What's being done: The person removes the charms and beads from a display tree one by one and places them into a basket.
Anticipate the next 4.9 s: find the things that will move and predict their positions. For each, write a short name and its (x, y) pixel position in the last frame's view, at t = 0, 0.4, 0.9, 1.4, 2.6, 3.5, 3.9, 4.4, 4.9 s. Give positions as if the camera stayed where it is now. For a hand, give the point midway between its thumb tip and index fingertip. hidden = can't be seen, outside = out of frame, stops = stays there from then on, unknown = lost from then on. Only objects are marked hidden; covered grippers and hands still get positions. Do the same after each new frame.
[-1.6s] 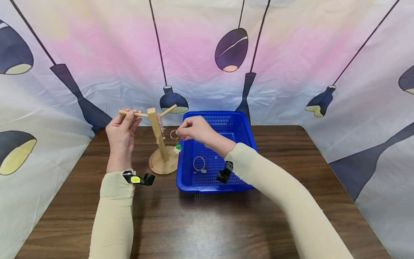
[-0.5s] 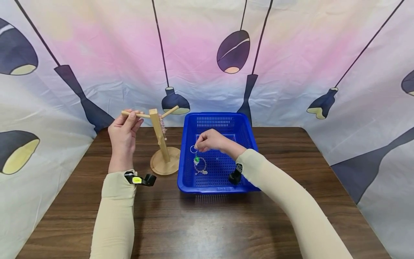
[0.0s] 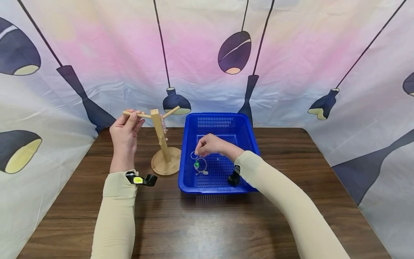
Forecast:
right hand: (190, 154) (192, 155) (196, 154) (202, 153) stops

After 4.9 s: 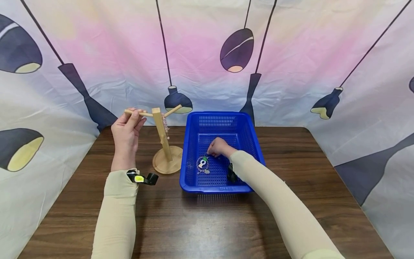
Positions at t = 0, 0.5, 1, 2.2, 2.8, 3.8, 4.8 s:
right hand: (202, 154) (202, 154) (202, 154) (201, 144) (197, 133) (189, 115) (174, 104)

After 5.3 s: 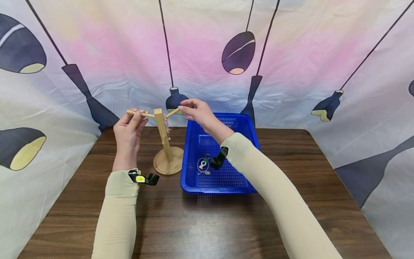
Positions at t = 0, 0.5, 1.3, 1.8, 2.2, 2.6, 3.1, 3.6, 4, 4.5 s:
left hand: (134, 110) (133, 110) (134, 109) (135, 109) (135, 107) (136, 105) (140, 102) (145, 102) (150, 101) (152, 101)
right hand: (174, 105) (173, 106) (175, 108) (175, 108) (175, 110) (175, 112) (173, 118) (167, 124) (158, 130) (154, 132)

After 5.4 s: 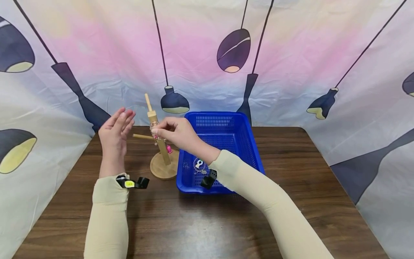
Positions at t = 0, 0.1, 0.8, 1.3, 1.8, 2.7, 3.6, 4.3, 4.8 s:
left hand: (119, 109) (123, 117) (137, 132) (138, 132) stops
right hand: (148, 132) (148, 132) (149, 132) (149, 132) (148, 128) (154, 123) (152, 123) (152, 125) (152, 127)

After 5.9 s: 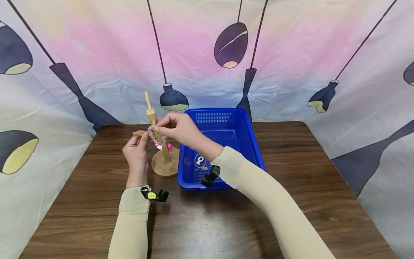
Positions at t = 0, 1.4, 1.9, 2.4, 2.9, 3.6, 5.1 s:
pink bead bracelet: (156, 137) (181, 145) (192, 150) (197, 156) (201, 163) (204, 164) (207, 164)
right hand: (151, 129) (174, 138) (186, 144) (192, 149) (196, 155) (200, 156) (202, 156)

